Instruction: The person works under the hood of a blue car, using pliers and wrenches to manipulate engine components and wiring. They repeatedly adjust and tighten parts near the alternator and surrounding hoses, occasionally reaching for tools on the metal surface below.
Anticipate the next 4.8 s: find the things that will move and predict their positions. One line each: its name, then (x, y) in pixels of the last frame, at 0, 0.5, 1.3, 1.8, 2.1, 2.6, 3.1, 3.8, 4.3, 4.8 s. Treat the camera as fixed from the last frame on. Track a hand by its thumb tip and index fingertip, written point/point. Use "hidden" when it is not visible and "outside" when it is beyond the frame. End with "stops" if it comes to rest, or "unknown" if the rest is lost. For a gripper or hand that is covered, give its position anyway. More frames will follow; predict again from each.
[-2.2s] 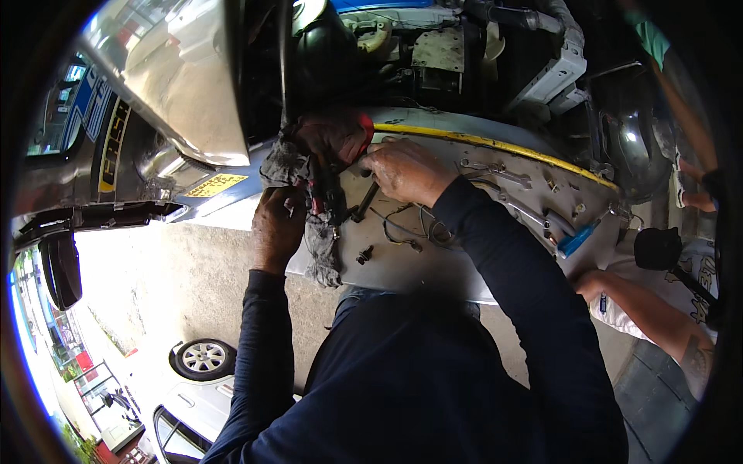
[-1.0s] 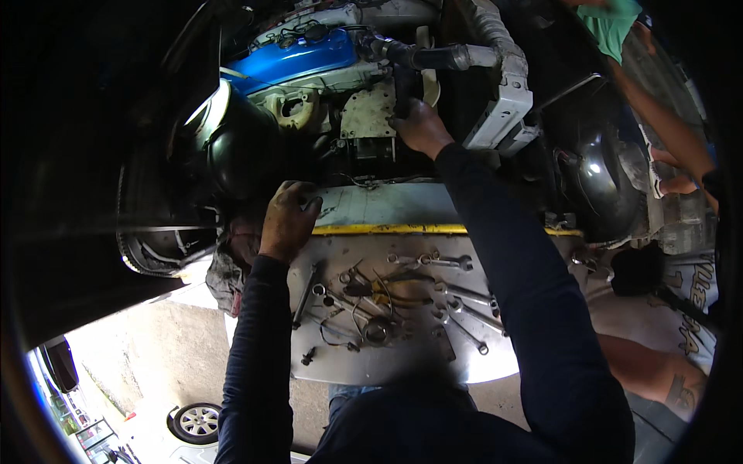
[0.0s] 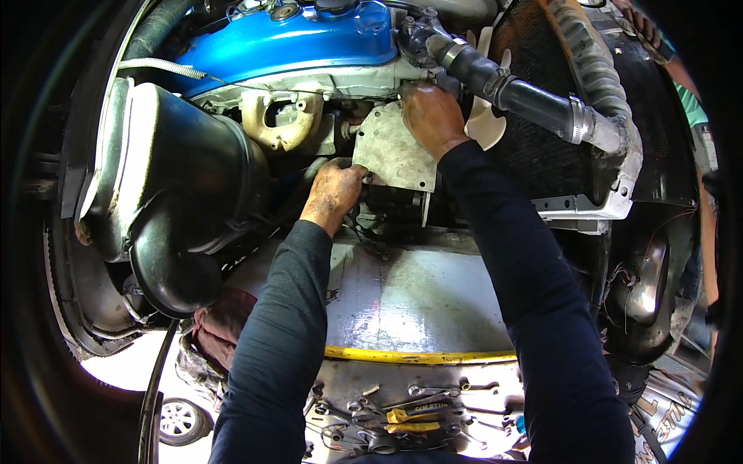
left hand: (362, 171)/(361, 171) (365, 174)/(368, 176) (365, 177)/(369, 177) (364, 183)/(368, 179) (367, 180)/(369, 178) (360, 178)/(361, 175) (364, 170)/(346, 157) (368, 160)/(330, 152) (369, 170)/(362, 156) (365, 168)/(368, 156)
right hand: (406, 104)/(404, 97) (398, 99)/(404, 95) (399, 102)/(410, 95) (394, 104)/(406, 95) (396, 100)/(406, 98) (397, 102)/(407, 100) (401, 103)/(411, 101) (397, 103)/(419, 90) stops

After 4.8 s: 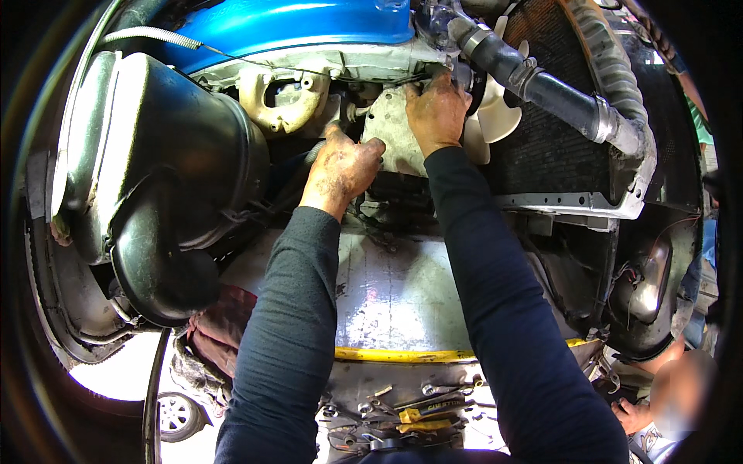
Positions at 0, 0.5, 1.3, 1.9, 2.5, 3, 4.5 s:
left hand: (373, 153)/(375, 140) (377, 156)/(374, 144) (378, 156)/(339, 137) (368, 161)/(331, 127) (369, 161)/(331, 128) (371, 163)/(339, 138) (371, 146)/(365, 152)
right hand: (403, 88)/(435, 73) (404, 89)/(438, 73) (403, 85)/(436, 72) (401, 87)/(434, 76) (406, 85)/(433, 72) (411, 87)/(431, 77) (432, 80)/(447, 78)

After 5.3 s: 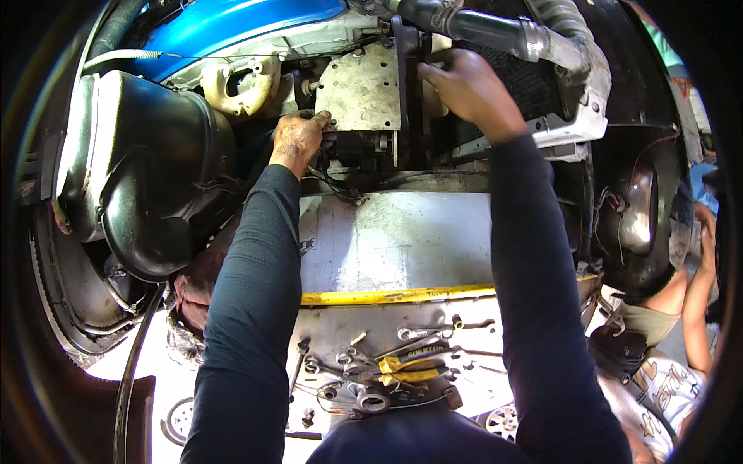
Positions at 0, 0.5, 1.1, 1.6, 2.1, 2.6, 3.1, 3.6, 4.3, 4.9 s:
silver combination wrench: (478, 353) (478, 353) (478, 353) (464, 309) (529, 335) (425, 69) (408, 48) (403, 62) (422, 52) (423, 53)
left hand: (330, 114)/(323, 124) (316, 105)/(300, 93) (276, 406)/(262, 385) (285, 405)/(271, 389) (312, 360)/(307, 340) (364, 101)/(360, 71) (385, 79)/(381, 53) (380, 75)/(380, 47) (401, 94)/(386, 58) (388, 130)/(403, 75)
right hand: (424, 77)/(435, 73) (474, 370)/(485, 344) (485, 355)/(489, 343) (452, 318)/(454, 297) (559, 329)/(543, 294) (427, 81)/(428, 80) (409, 51)/(408, 39) (404, 75)/(407, 71) (434, 63)/(436, 56) (433, 65)/(436, 59)

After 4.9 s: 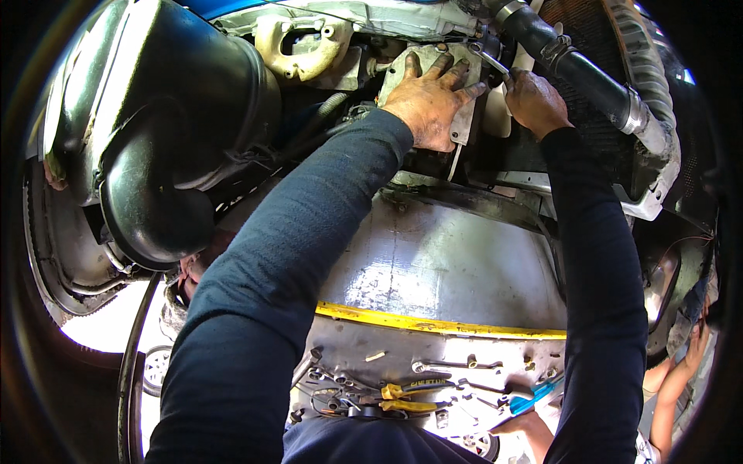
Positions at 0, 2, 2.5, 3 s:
silver combination wrench: (502, 68) (490, 70) stops
left hand: (448, 138)/(479, 86) (440, 141)/(465, 77) (456, 180)/(424, 177) (449, 172)/(430, 179)
right hand: (509, 84)/(512, 78) (498, 70)/(501, 89) (494, 68)/(496, 85) (496, 67)/(497, 83)

